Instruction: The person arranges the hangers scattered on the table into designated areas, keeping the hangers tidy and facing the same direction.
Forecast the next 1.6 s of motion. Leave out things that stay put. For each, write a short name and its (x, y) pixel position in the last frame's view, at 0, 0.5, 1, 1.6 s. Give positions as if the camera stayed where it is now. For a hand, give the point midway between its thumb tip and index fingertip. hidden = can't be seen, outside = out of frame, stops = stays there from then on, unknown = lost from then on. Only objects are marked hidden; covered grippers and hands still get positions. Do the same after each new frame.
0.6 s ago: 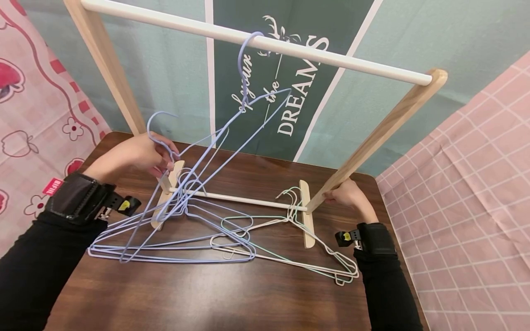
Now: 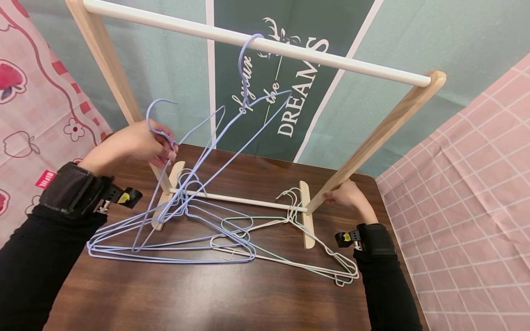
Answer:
blue wire hanger: (177, 166) (180, 159) (187, 149) (199, 139)
left hand: (178, 153) (183, 145) (192, 130) (205, 118)

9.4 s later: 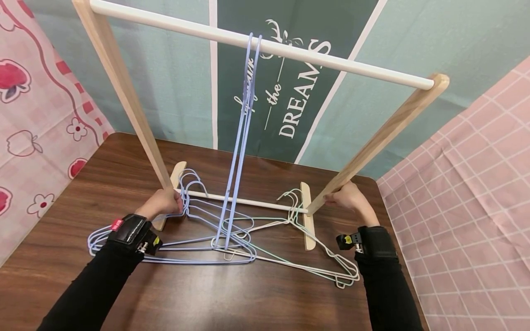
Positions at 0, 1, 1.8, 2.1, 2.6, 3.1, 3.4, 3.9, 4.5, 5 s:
blue wire hanger: (178, 239) (178, 239) (177, 238) (176, 238) (177, 237) (176, 237) (178, 237) (181, 236) (184, 231) (184, 222)
left hand: (181, 213) (181, 219) (180, 216) (181, 216) (180, 217) (180, 219) (180, 220) (183, 220) (182, 212) (183, 203)

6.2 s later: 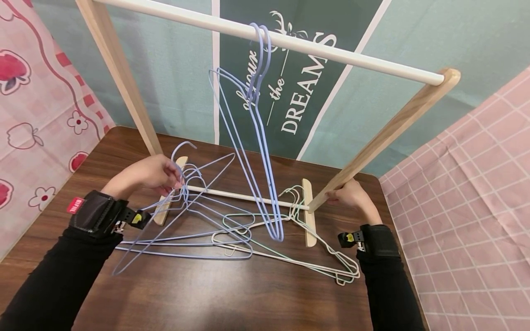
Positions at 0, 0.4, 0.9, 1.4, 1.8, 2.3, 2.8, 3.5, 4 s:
blue wire hanger: (177, 203) (172, 192) (170, 184) (168, 176) (169, 165) (175, 155) (190, 144) (210, 129) hidden
left hand: (182, 188) (178, 178) (172, 170) (170, 160) (172, 151) (178, 140) (194, 127) (220, 111) unknown

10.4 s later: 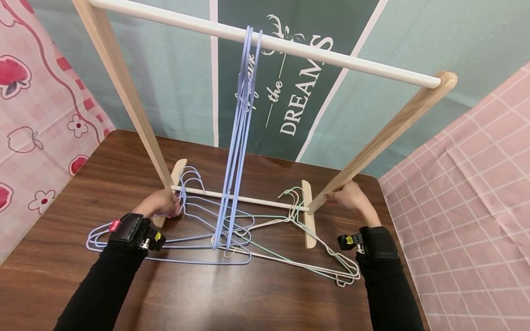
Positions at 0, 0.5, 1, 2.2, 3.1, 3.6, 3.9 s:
blue wire hanger: hidden hidden (176, 213) (179, 206) (179, 201) stops

